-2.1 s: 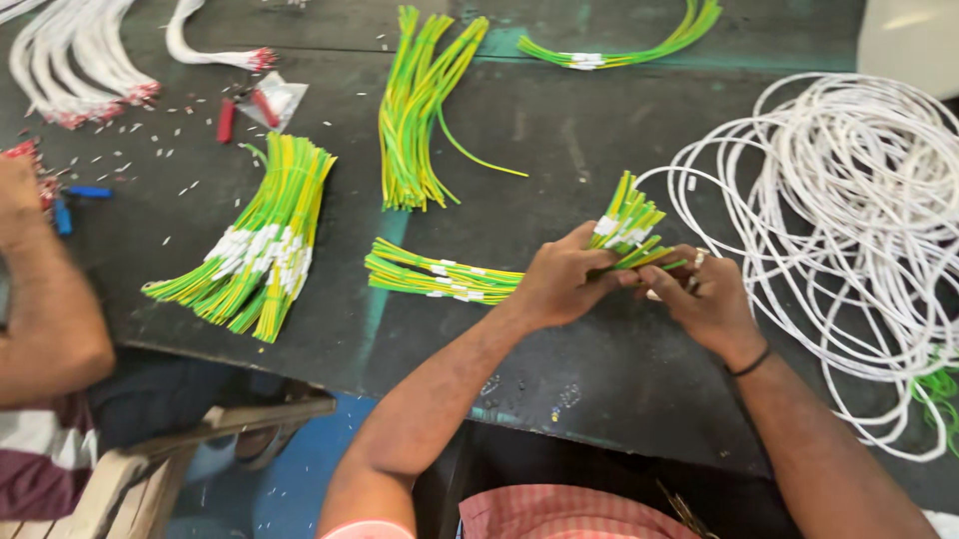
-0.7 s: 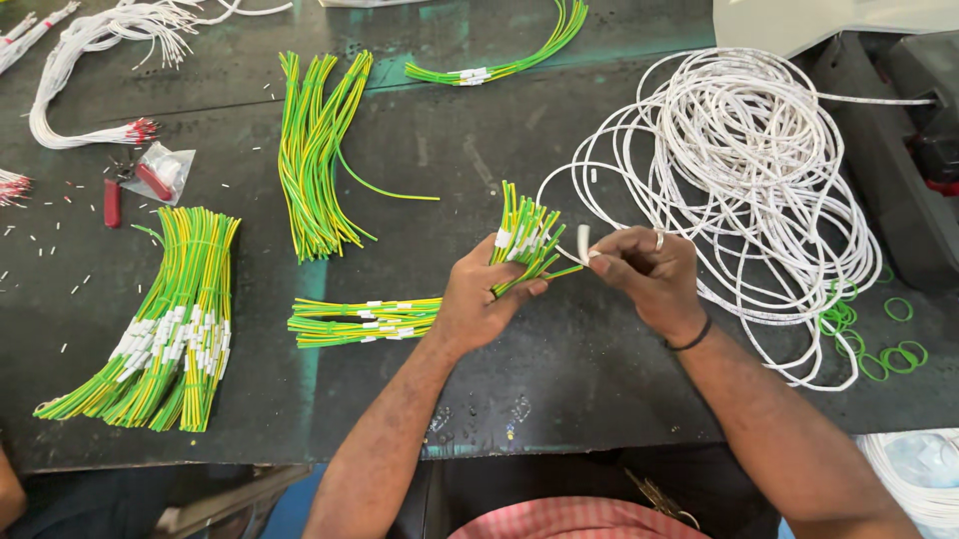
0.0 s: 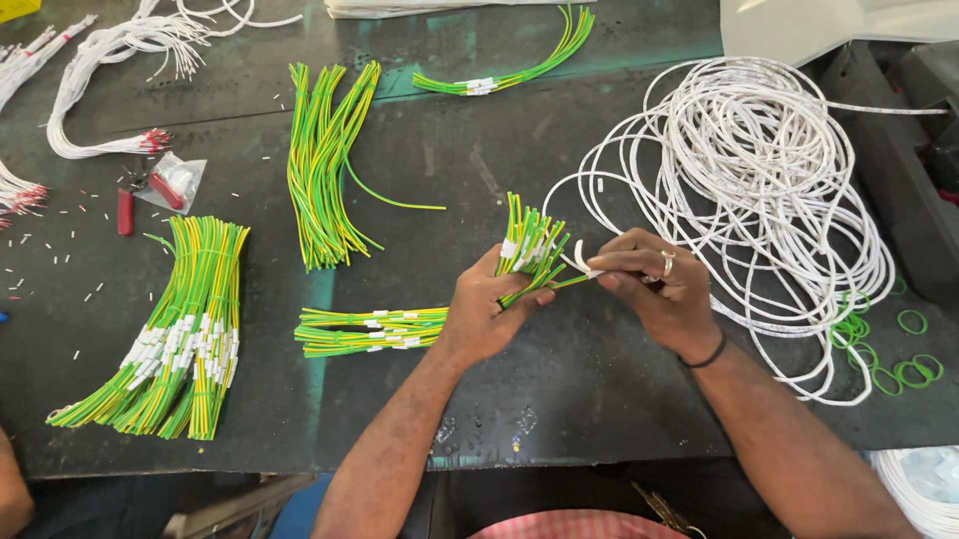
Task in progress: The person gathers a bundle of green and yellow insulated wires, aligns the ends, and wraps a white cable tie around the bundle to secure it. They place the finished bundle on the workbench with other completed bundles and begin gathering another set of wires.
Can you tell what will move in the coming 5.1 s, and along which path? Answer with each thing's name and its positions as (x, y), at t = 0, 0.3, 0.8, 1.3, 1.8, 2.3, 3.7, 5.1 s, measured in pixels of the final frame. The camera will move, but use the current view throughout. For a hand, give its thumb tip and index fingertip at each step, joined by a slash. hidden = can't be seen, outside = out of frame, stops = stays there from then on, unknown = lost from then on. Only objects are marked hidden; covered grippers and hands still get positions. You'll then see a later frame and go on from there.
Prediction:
green and yellow wire bundle with white sleeves: (527, 256) (529, 258) (533, 260) (535, 259) (540, 258) (553, 253) (544, 259) (557, 257)
short white marker sleeve strips: (583, 262) (579, 274) (624, 254) (601, 223) (582, 268) (601, 279) (593, 256) (600, 270)
left hand: (546, 300)/(549, 279) (547, 303)/(552, 281) (550, 302)/(553, 279) (553, 304)/(556, 280) (557, 306)/(560, 279) (558, 299)/(557, 284) (549, 301)/(559, 277) (570, 304)/(573, 283)
right hand: (601, 279)/(598, 265) (585, 298)/(588, 285) (628, 256)/(619, 241) (596, 274)/(592, 259) (593, 280)/(591, 269) (585, 286)/(589, 269) (602, 264)/(604, 256) (611, 261)/(605, 258)

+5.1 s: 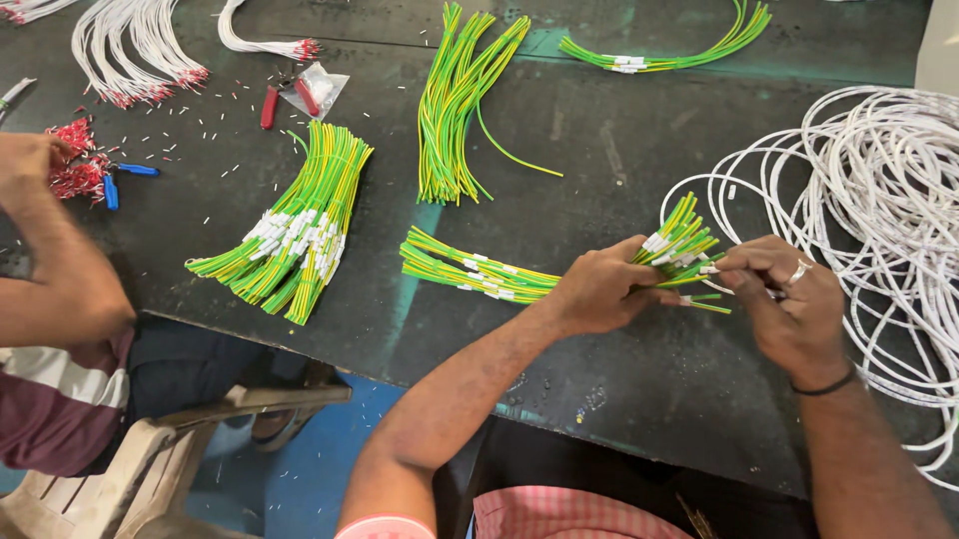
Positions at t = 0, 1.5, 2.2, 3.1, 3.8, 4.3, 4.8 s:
short white marker sleeve strips: (713, 275) (681, 296) (748, 260) (704, 269) (689, 311) (683, 323) (754, 263)
left hand: (669, 301)/(678, 281) (654, 295)/(665, 279) (665, 297)/(676, 275) (657, 301)/(662, 279) (649, 305)/(663, 288) (658, 306)/(667, 288) (664, 302)/(668, 285)
right hand: (728, 269)/(723, 264) (692, 293)/(693, 277) (768, 264)/(761, 248) (706, 270)/(708, 254) (702, 289)/(703, 276) (691, 298)/(689, 283) (774, 273)/(777, 245)

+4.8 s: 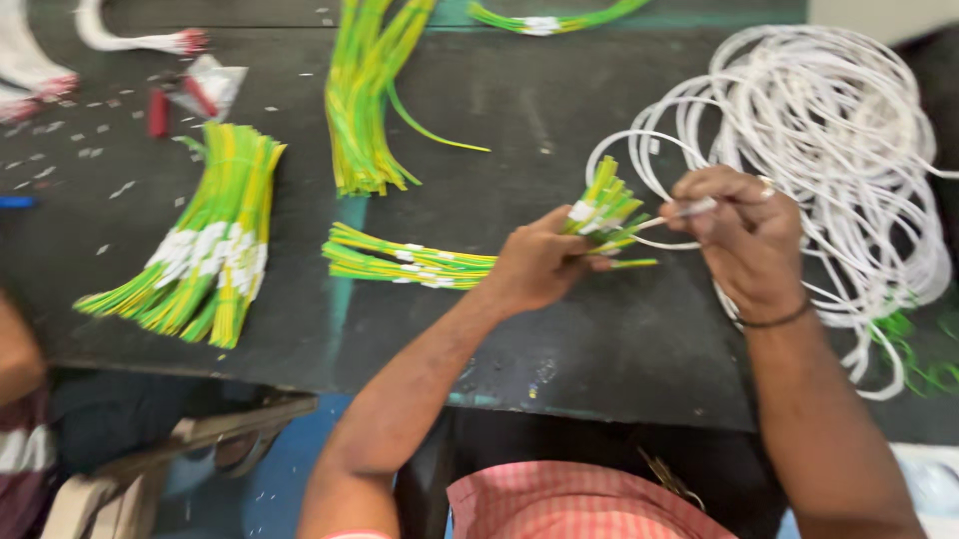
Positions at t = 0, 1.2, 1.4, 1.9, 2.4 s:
green and yellow wire bundle with white sleeves: (598, 217) (593, 220) (594, 220) (576, 199) (567, 191)
short white marker sleeve strips: (677, 214) (650, 238) (656, 245) (688, 241) (614, 278)
left hand: (602, 264)/(603, 247) (598, 270)/(597, 252) (598, 270)/(599, 252) (590, 249)/(588, 231) (574, 234)/(581, 225)
right hand: (696, 221)/(696, 194) (641, 238)/(646, 227) (642, 244)/(645, 235) (659, 218)/(669, 195) (592, 257)/(588, 244)

